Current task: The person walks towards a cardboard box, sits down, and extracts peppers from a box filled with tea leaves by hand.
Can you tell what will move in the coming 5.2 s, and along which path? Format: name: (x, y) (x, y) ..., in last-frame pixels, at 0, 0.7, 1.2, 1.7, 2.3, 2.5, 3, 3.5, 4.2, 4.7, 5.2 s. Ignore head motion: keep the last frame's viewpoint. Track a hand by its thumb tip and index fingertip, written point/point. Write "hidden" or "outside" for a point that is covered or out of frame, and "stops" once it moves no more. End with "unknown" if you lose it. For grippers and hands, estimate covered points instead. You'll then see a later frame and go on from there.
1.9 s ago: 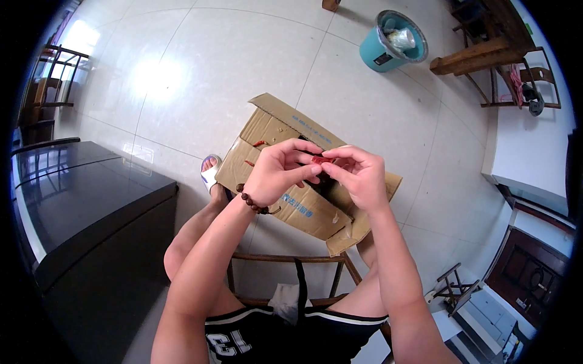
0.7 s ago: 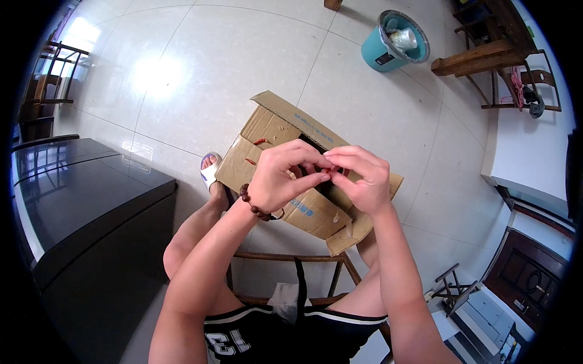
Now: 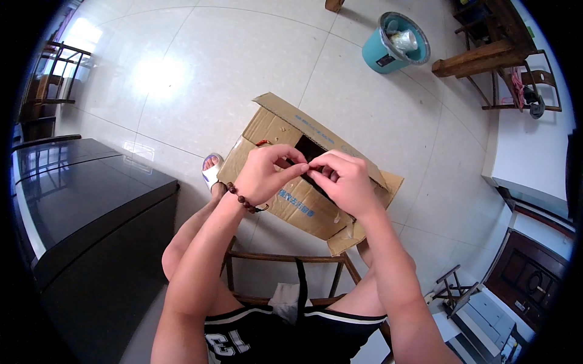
dried red chili pepper: (311, 168) (262, 164) stops
dried red chili pepper: (263, 142) (263, 142) (263, 142) (276, 151) (294, 164) (302, 168) (335, 173) (335, 168) (342, 176) (322, 181) (331, 172)
left hand: (305, 166)/(301, 162) (240, 172)/(239, 159) (258, 149)/(255, 140) (260, 144)/(261, 140) (290, 158)/(291, 154) (291, 164)/(292, 159) (315, 179)/(314, 171) (322, 166)/(323, 159) (326, 171)/(324, 168) (320, 177)/(318, 185) (325, 168)/(322, 173)
right hand: (312, 173)/(312, 166) (266, 167)/(268, 162) (277, 163)/(283, 155) (304, 174)/(309, 168) (299, 170)/(303, 157) (296, 169)/(299, 159) (332, 178)/(332, 171) (331, 171)/(331, 164) (336, 175)/(338, 171) (326, 186)/(328, 183) (332, 175)/(334, 170)

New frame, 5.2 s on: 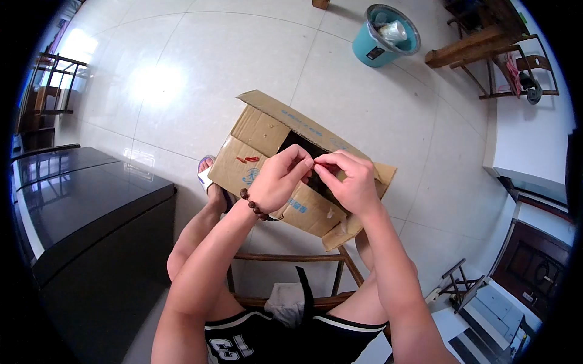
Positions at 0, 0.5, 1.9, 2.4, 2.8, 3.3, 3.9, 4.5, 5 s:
dried red chili pepper: (315, 164) (330, 168) (327, 168) (319, 170) (317, 169) (322, 165) stops
left hand: (310, 161)/(308, 166) (299, 154)/(296, 156) (302, 174)/(302, 163) (299, 177)/(298, 165) (301, 174)/(300, 161) (314, 170)/(310, 164) (315, 166)/(316, 156) (315, 162)/(316, 153) (317, 170)/(319, 161)

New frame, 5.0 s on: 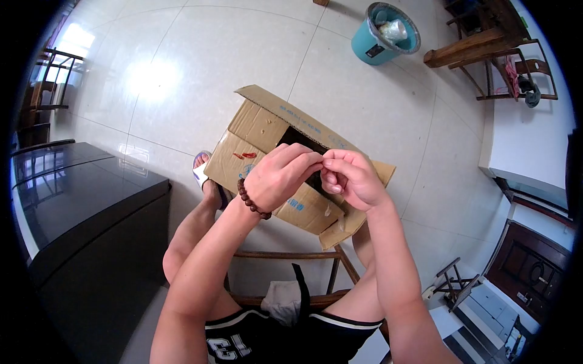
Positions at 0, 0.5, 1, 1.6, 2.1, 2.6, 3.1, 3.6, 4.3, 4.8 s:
left hand: (318, 168)/(319, 159) (314, 163)/(312, 159) (301, 157)/(302, 150) (304, 159)/(303, 155) (303, 159)/(303, 154) (302, 159)/(301, 154) (303, 161)/(300, 156) (301, 157)/(298, 153) stops
right hand: (325, 159)/(326, 167) (319, 163)/(321, 166) (322, 162)/(321, 154) (323, 163)/(323, 157) (322, 165)/(325, 163) (322, 165)/(326, 163) (324, 171)/(327, 168) (320, 161)/(331, 169) (319, 162)/(330, 168) (321, 168)/(332, 171)

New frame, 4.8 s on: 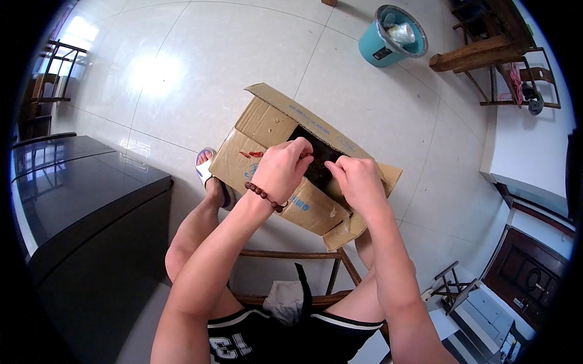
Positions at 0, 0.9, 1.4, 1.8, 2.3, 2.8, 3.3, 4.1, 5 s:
left hand: (309, 156)/(307, 150) (310, 159)/(309, 150) (309, 159)/(307, 150) (307, 159)/(306, 150) (307, 158)/(305, 150) (308, 159)/(306, 150) (325, 163)/(326, 155) (306, 152)/(305, 145) (307, 152)/(304, 146)
right hand: (330, 169)/(340, 172) (334, 162)/(338, 164) (333, 167)/(337, 168) (331, 163)/(338, 166) (329, 164)/(336, 166) (331, 158)/(338, 167) (346, 156)/(345, 172) (333, 162)/(339, 166) (332, 166)/(338, 169)

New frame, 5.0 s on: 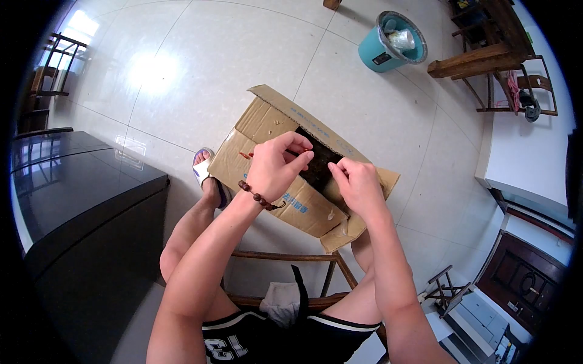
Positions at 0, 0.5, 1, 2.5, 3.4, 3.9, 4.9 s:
dried red chili pepper: (251, 155) (251, 155) (251, 155) hidden hidden (252, 155) (309, 146)
dried red chili pepper: hidden (336, 169) (341, 167) (342, 165) (307, 171) hidden hidden
left hand: (309, 155)/(306, 148) (308, 154)/(306, 148) (309, 154)/(307, 147) (308, 153)/(304, 146) (291, 143)/(288, 136) (253, 136)/(251, 130) (305, 151)/(307, 138)
right hand: (332, 169)/(338, 172) (335, 157)/(342, 169) (347, 156)/(342, 165) (347, 162)/(336, 167) (311, 171)/(314, 170) (261, 168)/(263, 163) (312, 168)/(321, 149)

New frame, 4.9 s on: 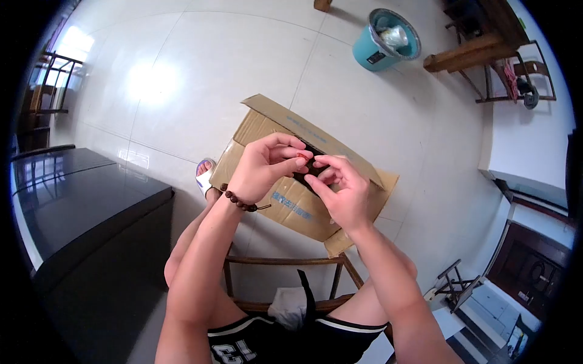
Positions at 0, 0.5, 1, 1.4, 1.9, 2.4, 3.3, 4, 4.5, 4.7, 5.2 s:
dried red chili pepper: (303, 157) (342, 174) (337, 171) (340, 169) (342, 166) (341, 164) (321, 175) (328, 176) (325, 174) (324, 173) hidden
left hand: (301, 160)/(302, 147) (324, 172)/(327, 159) (322, 168)/(325, 156) (323, 166)/(324, 155) (326, 164)/(327, 155) (326, 165)/(326, 161) (301, 168)/(300, 164) (299, 172)/(305, 157) (291, 171)/(295, 158) (290, 173)/(292, 161) (291, 174)/(292, 162)
right hand: (309, 176)/(317, 157) (331, 174)/(335, 167) (329, 173)/(332, 162) (331, 172)/(333, 161) (335, 168)/(335, 159) (334, 166)/(333, 158) (319, 176)/(319, 166) (322, 177)/(324, 175) (323, 174)/(328, 174) stops

